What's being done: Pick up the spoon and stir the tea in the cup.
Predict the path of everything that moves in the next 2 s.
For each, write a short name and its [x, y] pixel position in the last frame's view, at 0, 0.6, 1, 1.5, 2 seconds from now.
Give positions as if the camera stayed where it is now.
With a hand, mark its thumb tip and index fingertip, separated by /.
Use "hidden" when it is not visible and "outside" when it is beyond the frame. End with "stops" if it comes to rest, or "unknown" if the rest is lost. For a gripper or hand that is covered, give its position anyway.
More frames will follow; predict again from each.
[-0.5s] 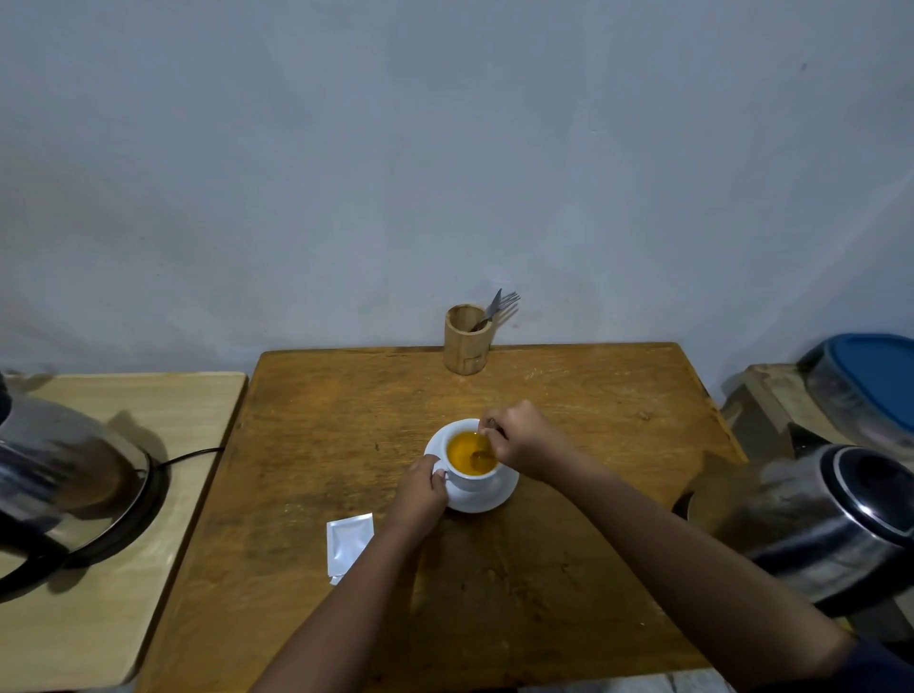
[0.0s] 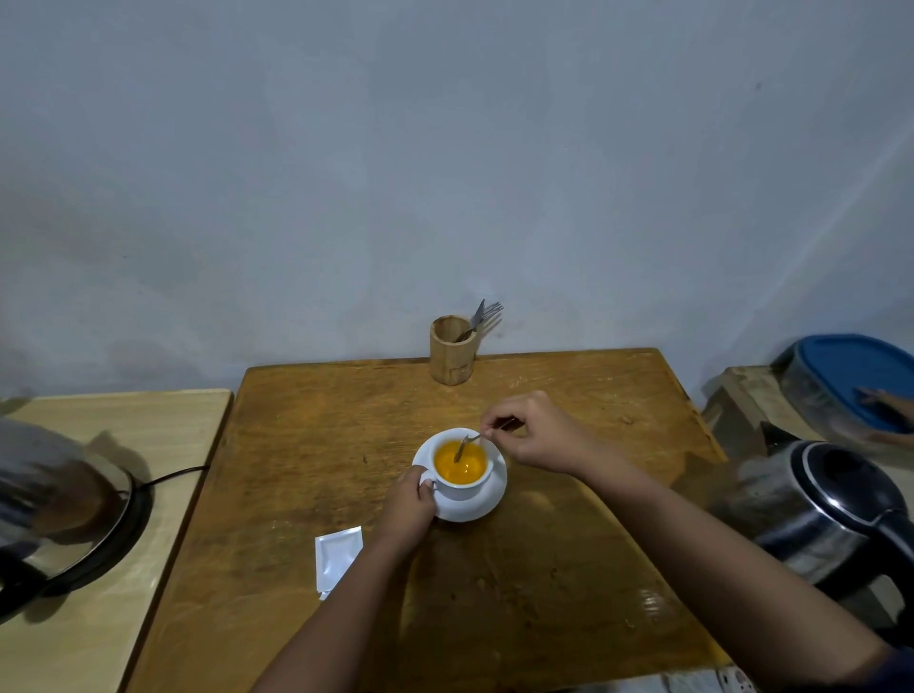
metal spoon: [473, 439] [507, 421] [548, 446] [534, 489] [531, 487]
right hand: [486, 430]/[477, 432] [537, 397]/[530, 398] [587, 453]/[577, 447] [544, 521]/[544, 513] [533, 521]/[536, 513]

